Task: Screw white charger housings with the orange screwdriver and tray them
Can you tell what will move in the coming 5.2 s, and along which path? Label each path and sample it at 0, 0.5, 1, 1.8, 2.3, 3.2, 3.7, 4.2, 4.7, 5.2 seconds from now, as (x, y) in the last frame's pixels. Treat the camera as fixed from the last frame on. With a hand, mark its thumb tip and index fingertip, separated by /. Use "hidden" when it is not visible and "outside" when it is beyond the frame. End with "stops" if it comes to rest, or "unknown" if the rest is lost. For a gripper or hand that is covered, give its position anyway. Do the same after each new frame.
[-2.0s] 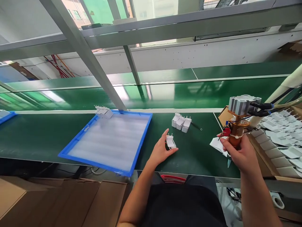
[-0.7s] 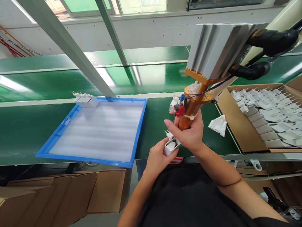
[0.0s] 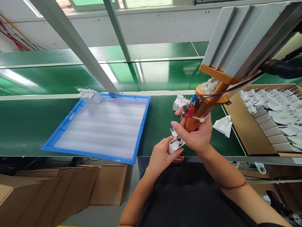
orange pneumatic dispenser tool: (208, 102) (208, 101) (210, 98) (244, 98) (245, 97) (205, 91) (204, 90) (224, 96) (231, 99) (232, 100)
white charger housing: (176, 144) (178, 144) (170, 140) (170, 152) (174, 147) (178, 141) (178, 139) (170, 140) (172, 136) (173, 139)
left hand: (181, 149)/(174, 141) (187, 145)/(179, 136) (176, 144)/(171, 137) (175, 154)/(172, 149) (179, 153)/(175, 140) (187, 141)/(177, 136) (183, 141)/(175, 137) (175, 145)/(172, 134) (172, 139)/(173, 132) (172, 143)/(176, 131)
right hand: (172, 124)/(187, 123) (170, 125)/(179, 120) (184, 122)/(191, 114) (214, 114)/(235, 107) (218, 116)/(234, 106) (168, 119)/(185, 115) (173, 119)/(185, 111) (199, 114)/(208, 113) (206, 116)/(214, 115) (207, 115)/(216, 115)

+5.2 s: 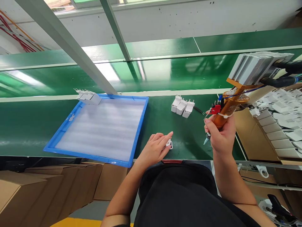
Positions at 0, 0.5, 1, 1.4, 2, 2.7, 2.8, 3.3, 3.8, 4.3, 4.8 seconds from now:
orange pneumatic dispenser tool: (231, 104) (232, 105) (237, 108) (245, 106) (246, 106) (207, 99) (205, 99) (205, 99) (198, 110) (200, 112) (201, 111)
white charger housing: (169, 144) (171, 147) (127, 133) (121, 135) stops
white charger housing: (176, 105) (176, 105) (176, 105) (176, 105) (171, 115) (170, 144) (170, 145) (173, 149) stops
left hand: (169, 146)/(173, 135) (171, 150)/(170, 140) (135, 134)/(128, 128) (149, 124)/(131, 109) (175, 119)/(173, 108) (171, 145)/(170, 139) (172, 148)/(171, 140) (172, 151)/(172, 141) (177, 153)/(172, 145) (178, 156)/(173, 147) (176, 154)/(175, 146)
right hand: (205, 120)/(214, 120) (205, 120)/(214, 120) (215, 121)/(219, 117) (226, 120)/(232, 115) (229, 122)/(233, 115) (187, 121)/(194, 116) (183, 122)/(191, 116) (183, 123)/(192, 117) (164, 133)/(182, 125) (170, 131)/(181, 122) (165, 133)/(182, 122)

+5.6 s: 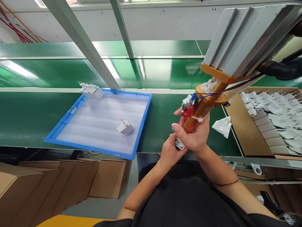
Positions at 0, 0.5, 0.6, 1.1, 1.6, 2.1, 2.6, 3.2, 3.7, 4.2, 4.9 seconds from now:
orange pneumatic dispenser tool: (208, 101) (223, 97) (225, 97) (239, 97) (246, 95) (252, 96) (277, 95) (281, 93) (238, 96) (210, 97) (211, 100)
white charger housing: (180, 143) (166, 137) (166, 136) (169, 132) (169, 139) (160, 128) (152, 123) stops
white charger housing: (186, 102) (186, 102) (186, 102) (186, 102) (186, 102) (186, 102) (186, 102) (181, 123) (177, 135) (176, 141) (175, 141)
left hand: (185, 144)/(180, 135) (169, 143)/(167, 134) (172, 141)/(167, 131) (168, 135)/(171, 130) (172, 139)/(171, 135) (163, 130)/(160, 124) (178, 110)/(176, 95) (181, 128)/(180, 120) (174, 138)/(172, 130) (177, 144)/(174, 140) (178, 146)/(172, 142)
right hand: (172, 126)/(188, 113) (188, 118)/(201, 112) (189, 118)/(202, 112) (194, 119)/(205, 113) (198, 119)/(208, 115) (203, 118)/(213, 115) (212, 118)/(220, 115) (211, 119)/(219, 116) (190, 121)/(200, 113) (171, 118)/(181, 112) (174, 120)/(180, 113)

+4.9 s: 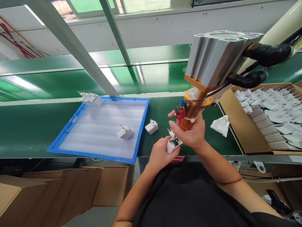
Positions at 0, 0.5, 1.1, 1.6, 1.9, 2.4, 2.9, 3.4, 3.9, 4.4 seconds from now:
orange pneumatic dispenser tool: (196, 104) (192, 104) (194, 105) (239, 96) (230, 83) stops
white charger housing: (174, 144) (177, 146) (177, 141) (172, 138) (172, 136) (171, 135) (169, 136) (172, 139) (173, 143) (176, 147)
white charger housing: (188, 108) (188, 108) (188, 108) (188, 108) (188, 108) (179, 106) (175, 106) stops
black tweezers: (188, 106) (188, 106) (188, 106) (188, 106) (188, 106) (189, 109) (189, 111) (192, 137) (197, 138) (194, 137)
left hand: (178, 148)/(172, 145) (183, 146)/(180, 138) (183, 143)/(178, 138) (176, 141)/(172, 137) (176, 139)/(172, 136) (175, 140)/(173, 136) (174, 141)/(171, 135) (177, 143)/(174, 136) (179, 148)/(175, 142) (182, 155)/(177, 147)
right hand: (170, 123)/(175, 116) (163, 128)/(171, 118) (171, 128)/(180, 120) (218, 114)/(236, 104) (215, 118)/(224, 106) (181, 110)/(179, 101) (195, 112)/(195, 112) (191, 144)/(189, 137) (196, 143)/(195, 139) (192, 142)/(190, 140)

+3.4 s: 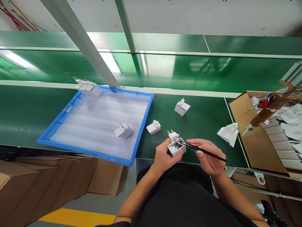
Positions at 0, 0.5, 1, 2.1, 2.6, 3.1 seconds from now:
white charger housing: (176, 146) (178, 151) (181, 156) stops
black tweezers: (204, 151) (211, 154) (208, 153) (209, 148) (211, 146) (206, 151)
left hand: (181, 150)/(177, 141) (183, 157)/(180, 150) (187, 165)/(182, 156) (189, 166)/(184, 157) (185, 160)/(182, 153) (187, 159)/(183, 153)
right hand: (198, 154)/(199, 149) (205, 154)/(206, 153) (201, 153)/(200, 153) (203, 151)/(203, 150) (210, 147)/(208, 144) (198, 151)/(196, 151)

